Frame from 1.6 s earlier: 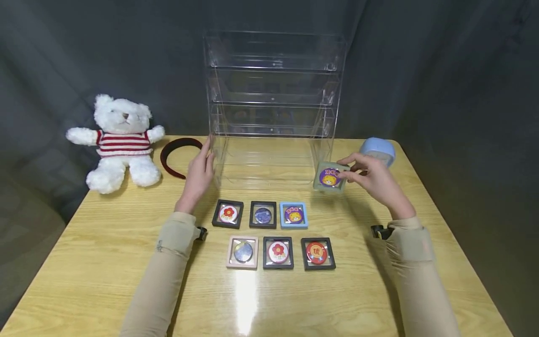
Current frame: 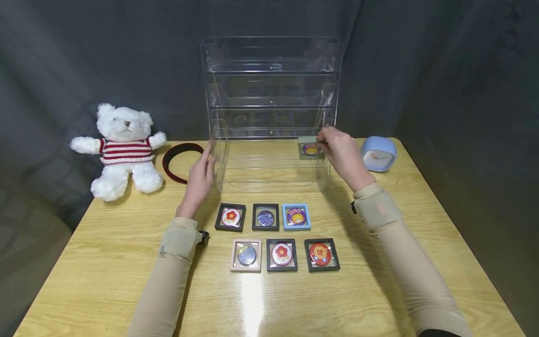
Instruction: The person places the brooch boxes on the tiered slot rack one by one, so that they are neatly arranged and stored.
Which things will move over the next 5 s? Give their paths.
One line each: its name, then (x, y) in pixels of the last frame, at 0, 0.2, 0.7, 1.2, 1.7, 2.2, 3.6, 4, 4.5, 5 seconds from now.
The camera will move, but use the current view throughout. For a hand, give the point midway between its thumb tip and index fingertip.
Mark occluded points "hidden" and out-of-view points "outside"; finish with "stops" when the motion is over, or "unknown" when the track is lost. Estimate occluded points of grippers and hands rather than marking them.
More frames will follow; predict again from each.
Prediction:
right hand: (322, 142) (319, 144) (321, 144) (323, 142) (320, 138) (323, 148) (303, 218) (303, 220) (305, 218) (306, 211)

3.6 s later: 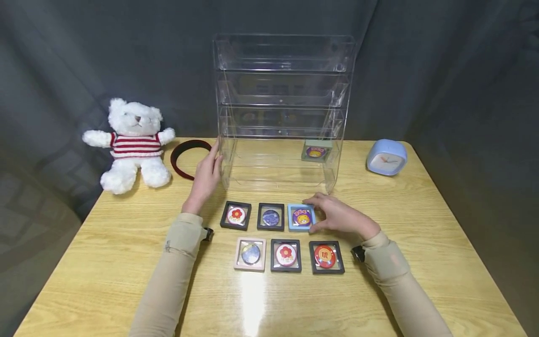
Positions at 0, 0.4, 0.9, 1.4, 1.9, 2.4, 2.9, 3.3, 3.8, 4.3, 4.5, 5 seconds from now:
light blue brooch box with purple badge: (302, 217) (302, 218) (303, 216) (305, 213) (304, 212) (304, 210) (301, 204) (299, 196) (298, 190) (296, 179) (295, 171) (290, 155)
right hand: (309, 220) (309, 222) (311, 220) (313, 212) (313, 206) (313, 202) (311, 196) (310, 189) (309, 183) (310, 172) (310, 165) (307, 152)

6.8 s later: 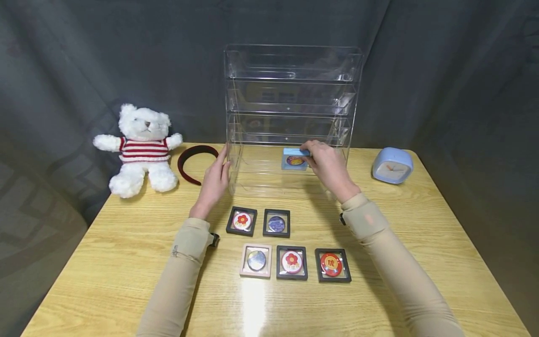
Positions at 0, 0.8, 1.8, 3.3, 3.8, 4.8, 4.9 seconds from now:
black brooch box with red and gold badge: (333, 265) (333, 265) (333, 265) (332, 266) (331, 260) (332, 254) (332, 252)
right hand: (306, 154) (307, 150) (338, 205) (338, 272) (335, 264) (339, 242) (339, 241)

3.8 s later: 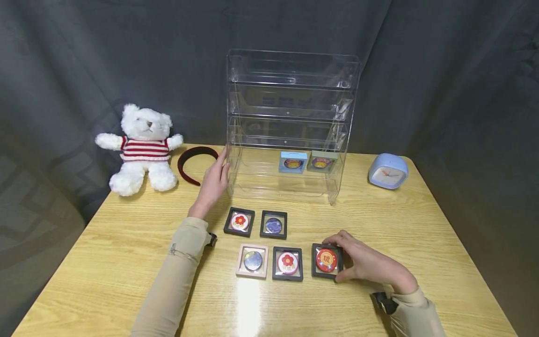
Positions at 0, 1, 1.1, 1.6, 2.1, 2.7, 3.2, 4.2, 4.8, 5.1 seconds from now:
black brooch box with red and gold badge: (327, 261) (329, 255) (328, 253) (323, 226) (312, 199) (295, 179) (279, 163) (269, 157) (271, 159) (272, 162)
right hand: (331, 265) (335, 244) (335, 242) (333, 218) (324, 191) (306, 171) (290, 157) (278, 150) (280, 154) (280, 155)

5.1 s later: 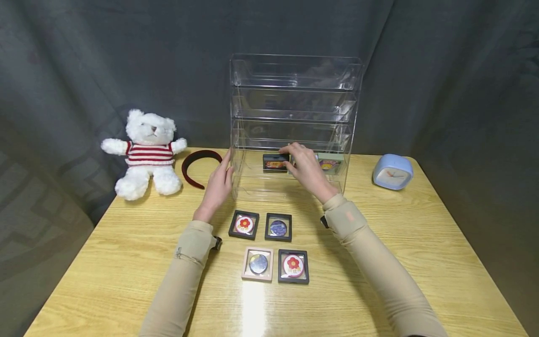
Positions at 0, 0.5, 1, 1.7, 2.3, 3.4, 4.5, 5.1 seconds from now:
right hand: (284, 157) (286, 156) (292, 157) (301, 168) (302, 220) (298, 268) (301, 263) (302, 254)

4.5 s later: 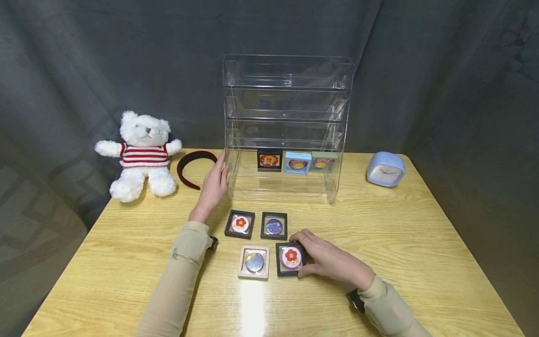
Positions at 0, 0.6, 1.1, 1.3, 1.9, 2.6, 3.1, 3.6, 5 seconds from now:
black brooch box with red flower badge: (291, 258) (292, 259) (291, 257) (290, 252) (278, 213) (258, 171) (257, 153) (247, 147) (242, 162)
right hand: (296, 261) (297, 252) (299, 245) (299, 242) (288, 205) (268, 164) (265, 144) (256, 138) (247, 154)

